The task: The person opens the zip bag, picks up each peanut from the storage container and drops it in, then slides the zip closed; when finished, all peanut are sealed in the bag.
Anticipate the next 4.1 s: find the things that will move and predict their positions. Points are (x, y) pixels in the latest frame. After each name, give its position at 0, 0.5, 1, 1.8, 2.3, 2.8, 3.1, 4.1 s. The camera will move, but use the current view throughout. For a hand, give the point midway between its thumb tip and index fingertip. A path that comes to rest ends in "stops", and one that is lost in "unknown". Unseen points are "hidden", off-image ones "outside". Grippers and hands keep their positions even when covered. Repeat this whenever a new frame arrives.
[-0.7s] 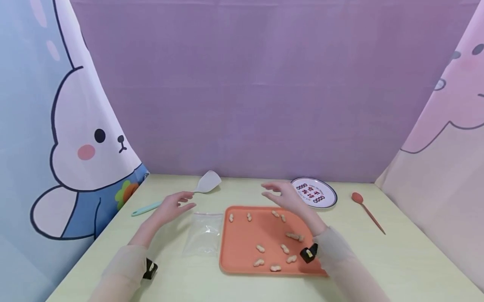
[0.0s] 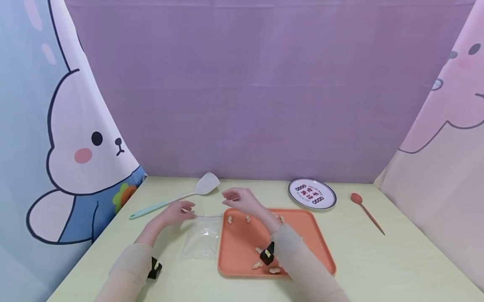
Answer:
clear plastic zip bag: (202, 237) (201, 237) (200, 241) (191, 229) (193, 228) (197, 221) (199, 221) (201, 219)
left hand: (193, 212) (192, 220) (190, 223) (195, 200) (204, 207) stops
right hand: (221, 199) (208, 212) (207, 219) (206, 214) (207, 212) (209, 209) (213, 204) (217, 203)

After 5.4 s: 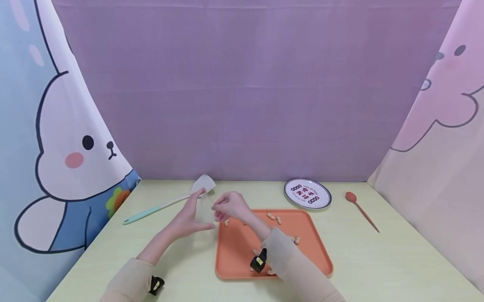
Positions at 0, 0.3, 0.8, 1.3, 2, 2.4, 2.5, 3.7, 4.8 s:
long peanut in shell: (289, 238) (289, 238) (289, 238) (289, 238) (289, 238) (289, 238) (289, 238) (278, 218) (224, 209)
right hand: (211, 208) (211, 210) (213, 210) (230, 206) (275, 219) (286, 228) (287, 231) (277, 220) (224, 210)

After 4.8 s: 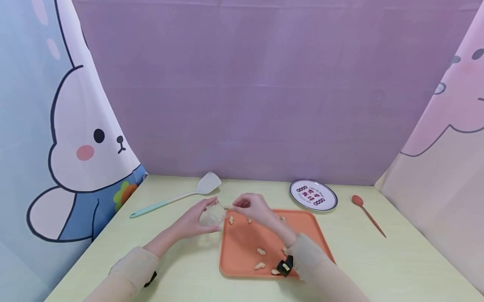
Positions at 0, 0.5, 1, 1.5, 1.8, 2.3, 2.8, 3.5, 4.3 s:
long peanut in shell: (230, 207) (219, 211) hidden hidden hidden hidden hidden hidden hidden
peanut in shell: (302, 242) (302, 242) (302, 242) (302, 242) (302, 242) (302, 242) (302, 242) (301, 242) (296, 227)
right hand: (230, 208) (221, 210) (223, 210) (239, 210) (258, 213) (287, 224) (299, 236) (302, 244) (295, 229)

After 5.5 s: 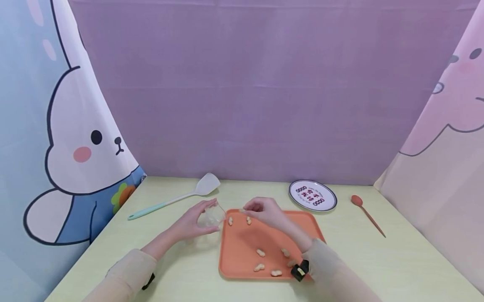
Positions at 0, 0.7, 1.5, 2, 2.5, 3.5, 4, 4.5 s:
peanut in shell: (243, 211) (219, 213) hidden hidden hidden hidden hidden hidden
right hand: (241, 212) (219, 213) (230, 211) (254, 206) (277, 209) (280, 221) (282, 223) (283, 214)

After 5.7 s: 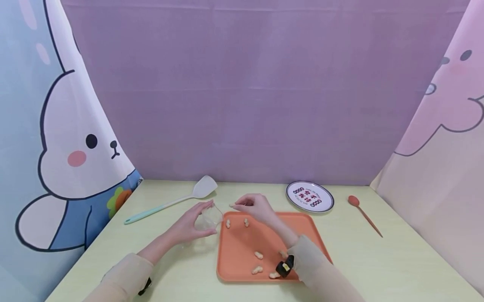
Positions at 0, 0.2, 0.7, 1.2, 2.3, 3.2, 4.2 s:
peanut in shell: (233, 206) (225, 208) (219, 213) hidden hidden hidden hidden
right hand: (232, 207) (225, 209) (216, 213) (223, 211) (268, 212) (272, 221) (269, 213)

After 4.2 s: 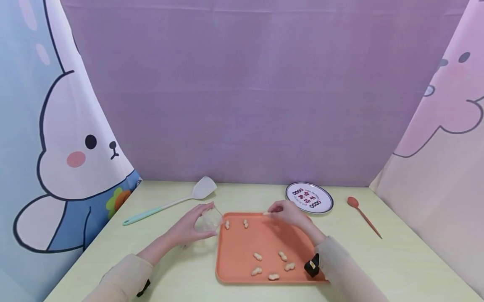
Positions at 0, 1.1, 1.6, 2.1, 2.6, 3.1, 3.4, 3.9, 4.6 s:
peanut in shell: (267, 214) (220, 214) (215, 217) hidden hidden hidden hidden hidden hidden
right hand: (268, 214) (220, 215) (215, 216) (229, 214) (251, 221) (271, 236) (277, 246) (280, 259) (279, 253)

